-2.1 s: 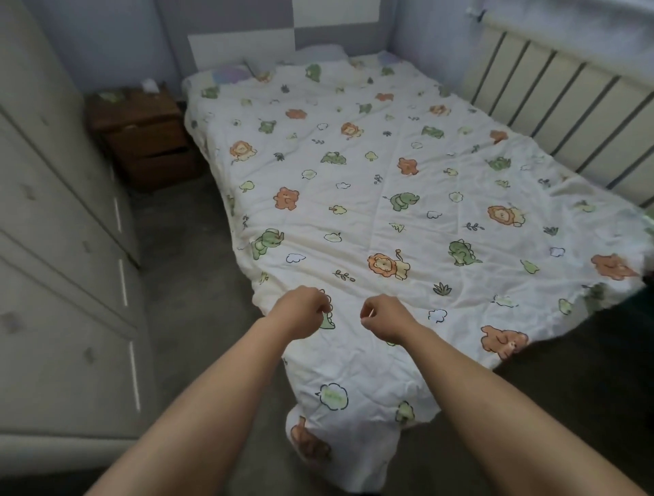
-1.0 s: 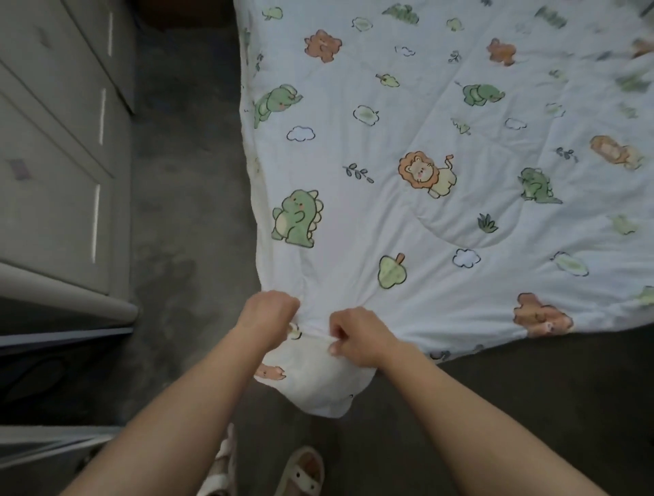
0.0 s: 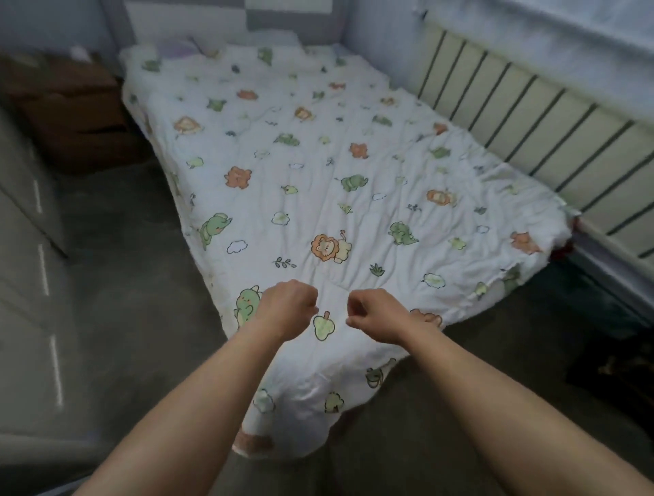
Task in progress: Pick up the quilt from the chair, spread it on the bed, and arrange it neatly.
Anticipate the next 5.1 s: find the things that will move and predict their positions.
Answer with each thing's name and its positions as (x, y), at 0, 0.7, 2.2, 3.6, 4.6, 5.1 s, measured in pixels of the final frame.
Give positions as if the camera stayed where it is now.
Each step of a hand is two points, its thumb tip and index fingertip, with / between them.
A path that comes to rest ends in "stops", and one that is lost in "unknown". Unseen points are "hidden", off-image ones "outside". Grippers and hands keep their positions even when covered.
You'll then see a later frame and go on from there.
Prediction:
white quilt with cartoon animal print: (317, 189) (317, 189) (317, 189) (483, 151) (505, 159) (511, 169)
left hand: (316, 300)/(310, 302) (510, 193)/(495, 198) (555, 142)/(549, 146) (542, 173)/(541, 172) (543, 186)/(539, 186) (567, 218)/(552, 213)
right hand: (347, 318)/(354, 317) (564, 218)/(580, 217) (580, 139)/(581, 142) (549, 163)/(539, 157) (566, 178)/(561, 177) (569, 206)/(568, 216)

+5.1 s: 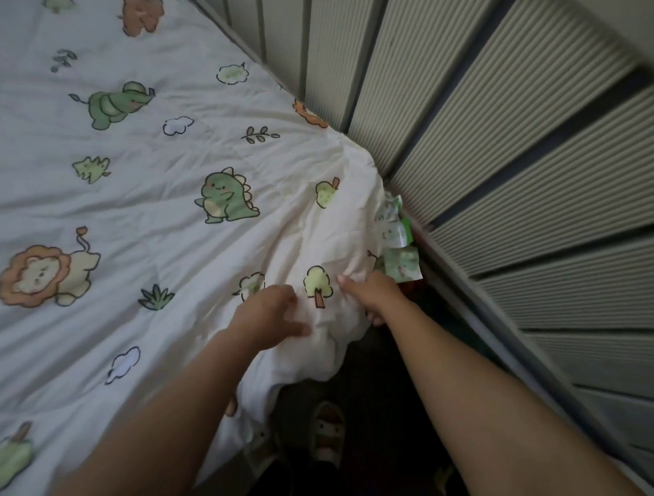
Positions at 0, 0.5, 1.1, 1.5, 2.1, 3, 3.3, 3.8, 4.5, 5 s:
white quilt with cartoon animal print: (153, 205) (196, 228) (221, 230) (196, 243) (46, 194) (46, 194) (46, 194) outside outside outside
left hand: (310, 329)/(294, 301) (363, 324)/(350, 321) (372, 323)/(365, 312) (351, 313)/(354, 308) (215, 357)/(224, 337) outside outside outside outside outside
right hand: (338, 275)/(356, 279) (415, 273)/(422, 259) (399, 269)/(399, 228) (389, 263)/(394, 230) (301, 295)/(296, 284) outside outside (20, 442)/(33, 411) (10, 458)/(18, 442) outside

